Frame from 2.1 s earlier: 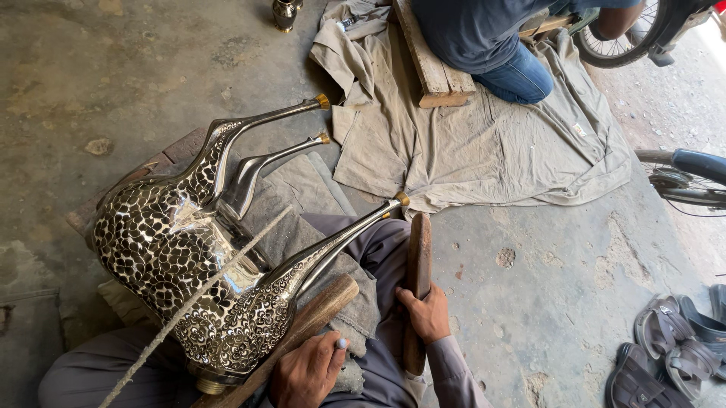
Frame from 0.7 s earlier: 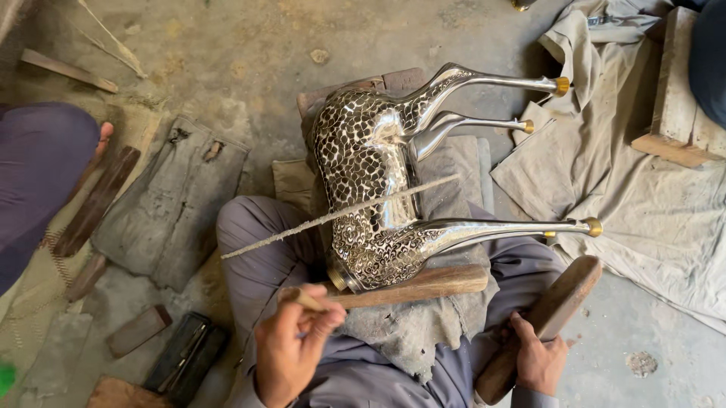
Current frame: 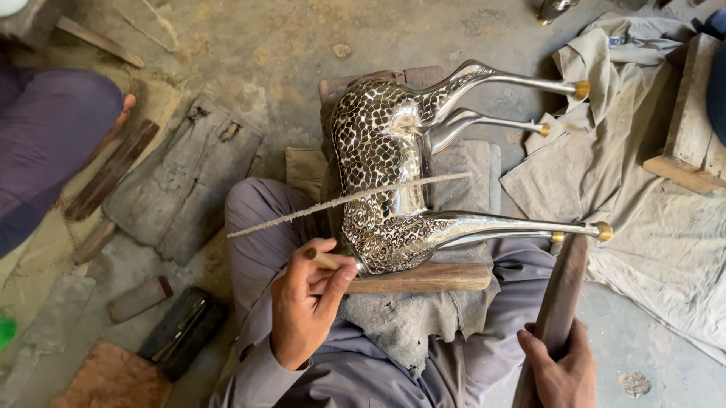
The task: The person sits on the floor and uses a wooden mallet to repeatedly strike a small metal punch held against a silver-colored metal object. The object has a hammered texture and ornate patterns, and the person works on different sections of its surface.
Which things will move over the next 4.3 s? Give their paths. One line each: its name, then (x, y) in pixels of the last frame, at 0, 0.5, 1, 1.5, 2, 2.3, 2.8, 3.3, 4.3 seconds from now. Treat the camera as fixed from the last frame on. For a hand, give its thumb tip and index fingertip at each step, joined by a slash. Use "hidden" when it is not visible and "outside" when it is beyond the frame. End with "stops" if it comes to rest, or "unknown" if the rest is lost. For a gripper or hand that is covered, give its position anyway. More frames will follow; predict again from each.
wooden mallet bat: (554, 329) (574, 347) (519, 315) (532, 330) (531, 352) (498, 344) (521, 350) (546, 354) (471, 267)
small metal punch: (327, 261) (317, 247) (421, 254) (439, 272) (437, 272) (434, 271) (438, 267) hidden hidden
left hand: (349, 268)/(332, 241) (338, 255)/(321, 231) (412, 276)/(432, 244) (413, 284)/(446, 264) (415, 279)/(446, 266) (413, 278)/(445, 266) (417, 285)/(447, 269) outside/(549, 391) (357, 264)/(350, 258)
right hand: (524, 333)/(550, 314) (535, 359)/(556, 342) (509, 347)/(537, 304) (504, 345)/(540, 304) (502, 366)/(537, 330) (502, 373)/(530, 335) (493, 371)/(522, 334) (492, 357)/(541, 326) (464, 271)/(441, 217)

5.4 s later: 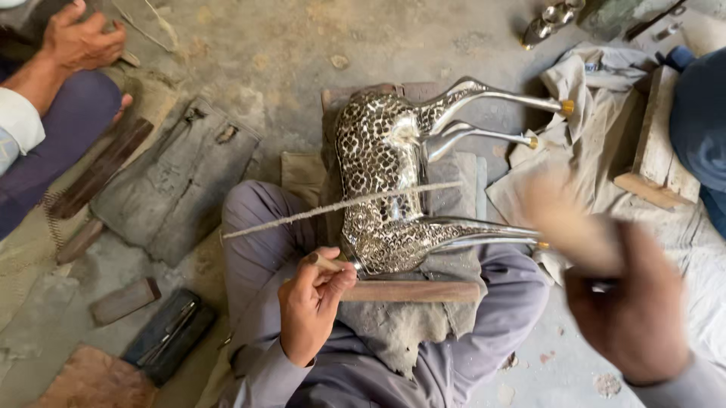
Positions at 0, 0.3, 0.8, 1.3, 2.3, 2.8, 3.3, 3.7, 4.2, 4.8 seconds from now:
wooden mallet bat: (596, 249) (557, 251) (533, 235) (487, 262) (514, 264) (484, 277) (520, 281) (474, 278) (542, 256) (466, 260)
small metal punch: (329, 264) (350, 262) (352, 268) hidden hidden hidden hidden hidden (359, 266) hidden
left hand: (349, 273)/(339, 256) (368, 270)/(354, 250) (373, 270)/(361, 263) (368, 281)/(367, 275) (372, 272)/(361, 252) (368, 276)/(363, 260) (363, 278)/(348, 257) (361, 275)/(346, 259) (372, 268)/(358, 254) (363, 273)/(355, 266)
right hand: (561, 274)/(562, 234) (555, 273)/(553, 229) (513, 239)/(493, 207) (478, 270)/(457, 226) (493, 279)/(476, 223) (507, 288)/(489, 234) (495, 276)/(489, 236) (463, 274)/(460, 230) (518, 237)/(517, 231) (492, 268)/(472, 221)

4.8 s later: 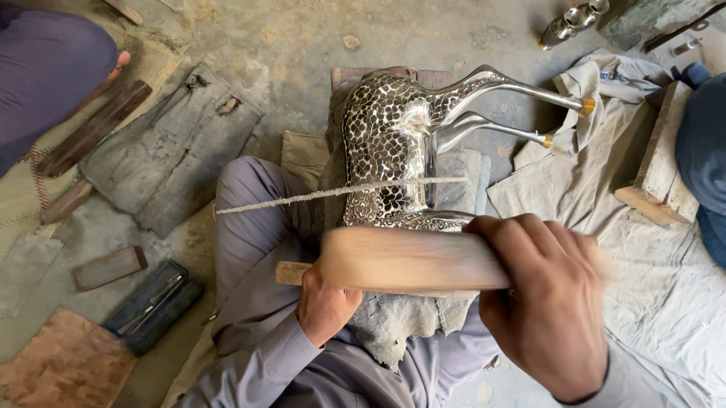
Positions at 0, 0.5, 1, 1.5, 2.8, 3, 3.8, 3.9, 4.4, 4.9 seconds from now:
wooden mallet bat: (471, 261) (469, 249) (530, 266) (485, 268) (446, 218) (459, 219) (502, 246) (510, 275) (524, 331) (563, 366)
small metal punch: hidden hidden hidden (360, 254) (343, 241) hidden hidden hidden (383, 237) (401, 275)
left hand: (359, 264)/(352, 256) (368, 262)/(357, 255) (365, 269)/(360, 253) (362, 265)/(363, 244) (363, 246)/(349, 239) (363, 244)/(353, 239) (368, 252)/(356, 246) (358, 256)/(346, 244) (391, 256)/(387, 234) (389, 276)/(409, 267)
right hand: (496, 271)/(481, 221) (488, 256)/(484, 223) (494, 268)/(482, 228) (506, 272)/(494, 231) (458, 243)/(457, 195) (465, 225)/(440, 184) (479, 240)/(463, 205) (499, 269)/(483, 233) (497, 339)/(516, 338) (507, 345)/(538, 324)

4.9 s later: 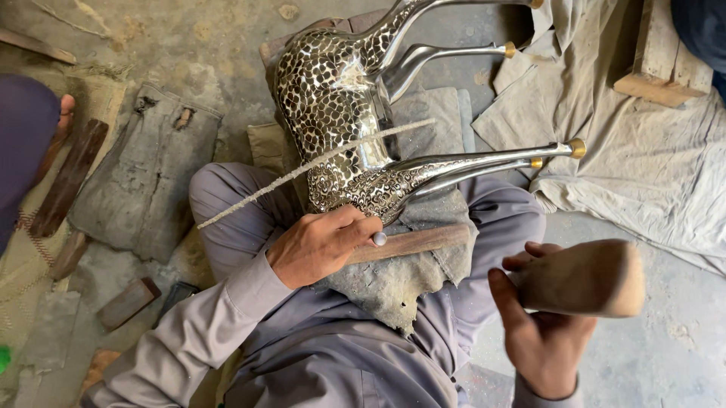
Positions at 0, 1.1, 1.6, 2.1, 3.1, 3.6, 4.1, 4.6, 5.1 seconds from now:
wooden mallet bat: (561, 283) (504, 274) (642, 291) (588, 265) (485, 186) (481, 192) (576, 234) (610, 189) (525, 97)
small metal punch: (375, 236) hidden (251, 176) (312, 184) (308, 223) (307, 239) (263, 212) (327, 163) (354, 170)
patterned silver animal figure: (338, 128) (338, 128) (338, 128) (338, 128) (349, 161) (343, 154) (343, 145) stops
long wooden support bar: (380, 247) (380, 247) (380, 247) (380, 247) (331, 250) (322, 235) (366, 245) stops
thin cloth-wrapped rod: (314, 162) (314, 162) (314, 162) (318, 201) (306, 171) stops
left hand: (367, 240)/(379, 225) (367, 237)/(385, 221) (271, 190)/(253, 166) (317, 197)/(310, 192) (321, 264)/(303, 234) (315, 250)/(303, 212) (278, 217)/(266, 216) (348, 177)/(333, 147) (377, 171)/(362, 163)
right hand: (500, 277)/(526, 247) (502, 281)/(520, 245) (516, 297)/(531, 292) (502, 279)/(518, 278) (469, 175)/(462, 165) (457, 193)/(456, 176) (530, 258)/(553, 235) (567, 231)/(597, 192) (544, 121)/(498, 41)

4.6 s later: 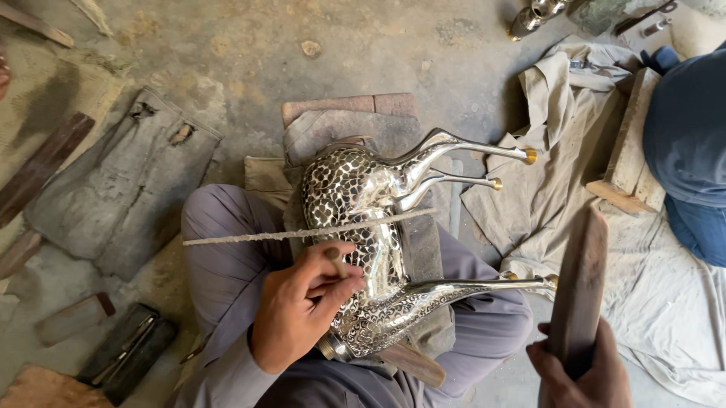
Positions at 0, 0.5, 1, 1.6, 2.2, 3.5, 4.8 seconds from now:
wooden mallet bat: (575, 317) (531, 267) (493, 248) (489, 254) (542, 290) (480, 265) (558, 308)
small metal punch: (338, 262) (361, 269) (364, 260) (371, 259) (373, 264) hidden (393, 260)
left hand: (355, 281)/(346, 246) (382, 275)/(369, 264) (382, 271)/(371, 258) (387, 272)/(372, 270) (387, 273)/(377, 264) (369, 275)/(358, 258) (395, 282)/(395, 250)
right hand: (533, 347)/(563, 315) (541, 287)/(519, 217) (536, 270)/(486, 202) (536, 277)/(486, 215) (541, 277)/(496, 223) (516, 284)/(480, 215) (565, 341)/(557, 260)

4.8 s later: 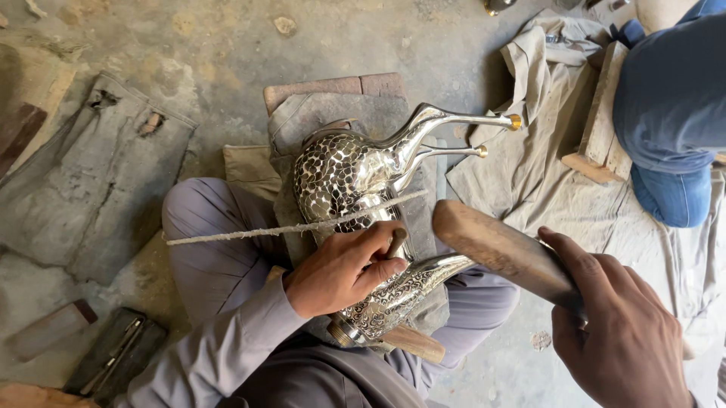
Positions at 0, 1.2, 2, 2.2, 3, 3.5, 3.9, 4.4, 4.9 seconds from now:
wooden mallet bat: (556, 278) (544, 263) (542, 270) (548, 269) (591, 203) (573, 263) (551, 248) (536, 251) (532, 253)
small metal punch: (396, 244) (413, 243) (415, 242) (415, 241) (379, 239) (392, 224) (374, 248) (375, 243) (377, 239)
left hand: (400, 265)/(398, 233) (411, 268)/(416, 235) (412, 268)/(420, 233) (412, 266)/(421, 233) (393, 255)/(383, 239) (399, 247)/(395, 224) (387, 261)/(375, 249) stops
right hand: (562, 307)/(554, 232) (547, 281)/(552, 225) (544, 286)/(554, 233) (548, 286)/(554, 231) (529, 254)/(556, 198) (590, 273)/(562, 223) (558, 246)/(524, 207) (539, 264)/(510, 203) (550, 266)/(518, 210)

